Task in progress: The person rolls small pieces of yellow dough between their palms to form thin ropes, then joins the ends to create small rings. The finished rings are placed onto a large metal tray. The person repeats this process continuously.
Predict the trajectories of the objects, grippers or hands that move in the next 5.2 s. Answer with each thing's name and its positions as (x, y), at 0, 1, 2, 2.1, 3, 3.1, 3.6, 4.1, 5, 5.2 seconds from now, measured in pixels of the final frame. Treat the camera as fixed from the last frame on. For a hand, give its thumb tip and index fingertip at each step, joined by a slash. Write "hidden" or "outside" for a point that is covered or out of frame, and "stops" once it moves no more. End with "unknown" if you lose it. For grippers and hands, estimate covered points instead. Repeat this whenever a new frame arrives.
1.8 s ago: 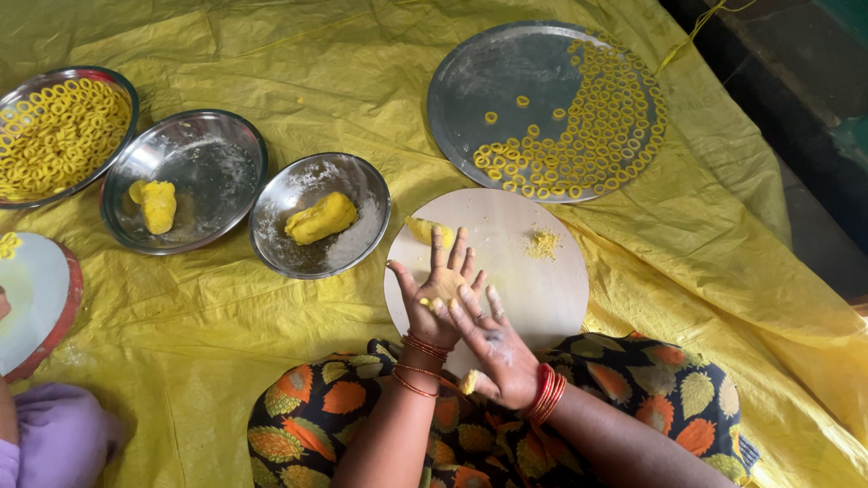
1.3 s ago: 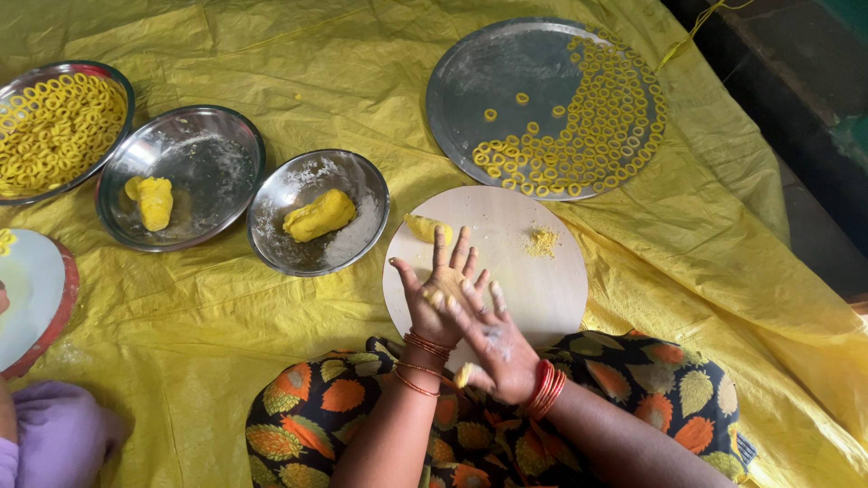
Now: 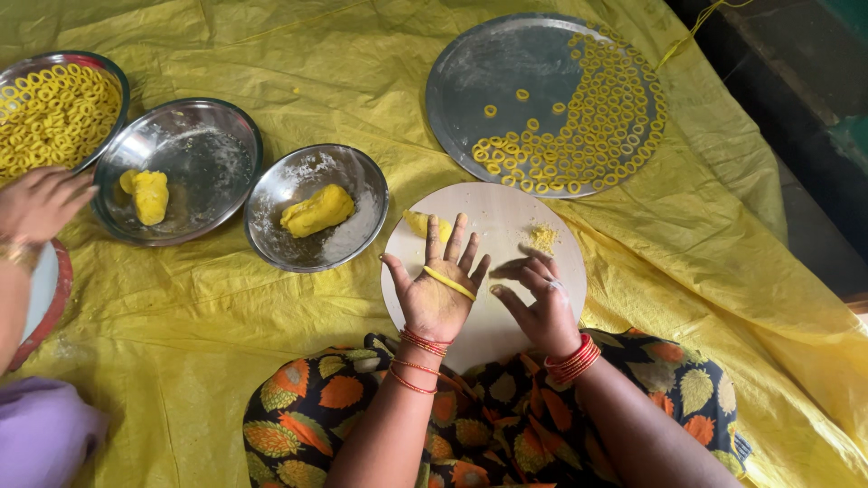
small yellow dough piece (rope/ring): (449, 282) (472, 281) (494, 271) (495, 270) (499, 270) (500, 273) (499, 279) (494, 281) (496, 288) (494, 289)
left hand: (381, 252)/(435, 212) (455, 251)/(472, 241) (484, 287)/(494, 256) (482, 281)/(490, 257) (481, 267)/(485, 261) (483, 269)/(489, 263) (494, 277)/(500, 275) (488, 271)/(495, 271) (496, 276)/(500, 279) (494, 279)/(498, 278)
right hand: (492, 294)/(494, 272) (503, 285)/(498, 269) (527, 269)/(525, 262) (529, 267)/(528, 260) (534, 261)/(532, 254) (532, 262)/(529, 256) (517, 277)/(514, 263) (513, 283)/(509, 272) (513, 290)/(514, 265) (515, 290)/(513, 262)

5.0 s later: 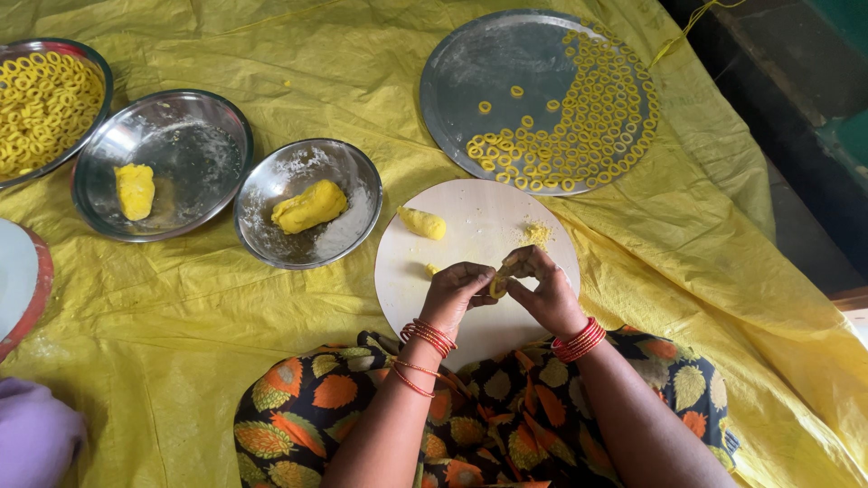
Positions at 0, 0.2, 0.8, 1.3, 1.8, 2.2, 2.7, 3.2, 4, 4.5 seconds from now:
small yellow dough piece (rope/ring): (498, 286) (496, 287) (497, 284) (496, 284) (493, 281) (494, 273) (498, 273) (550, 168) (552, 108) (552, 108)
left hand: (488, 272)/(492, 275) (487, 275)/(491, 274) (484, 272)/(489, 269) (483, 274)/(487, 268) (481, 271)/(484, 266) (478, 265)/(483, 263) (462, 253)/(455, 236) (451, 240)/(447, 224) (468, 351)/(449, 294) (578, 400)/(600, 354)
right hand: (506, 286)/(507, 261) (507, 286)/(506, 258) (508, 280)/(507, 253) (507, 282)/(505, 255) (510, 274)/(508, 254) (501, 282)/(499, 267) (499, 284)/(502, 270) (548, 180)/(544, 165) (523, 307)/(526, 287) (509, 298)/(513, 281)

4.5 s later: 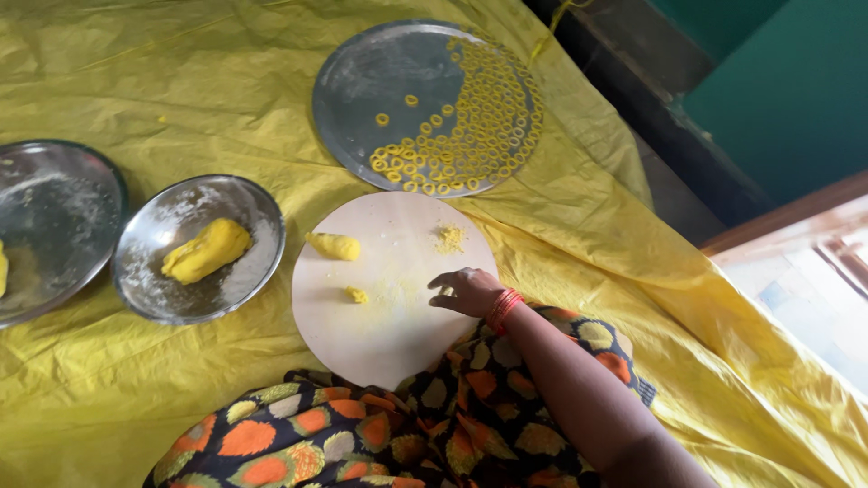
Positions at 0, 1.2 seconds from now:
left hand: (490, 380)/(498, 333) (463, 264)/(458, 233)

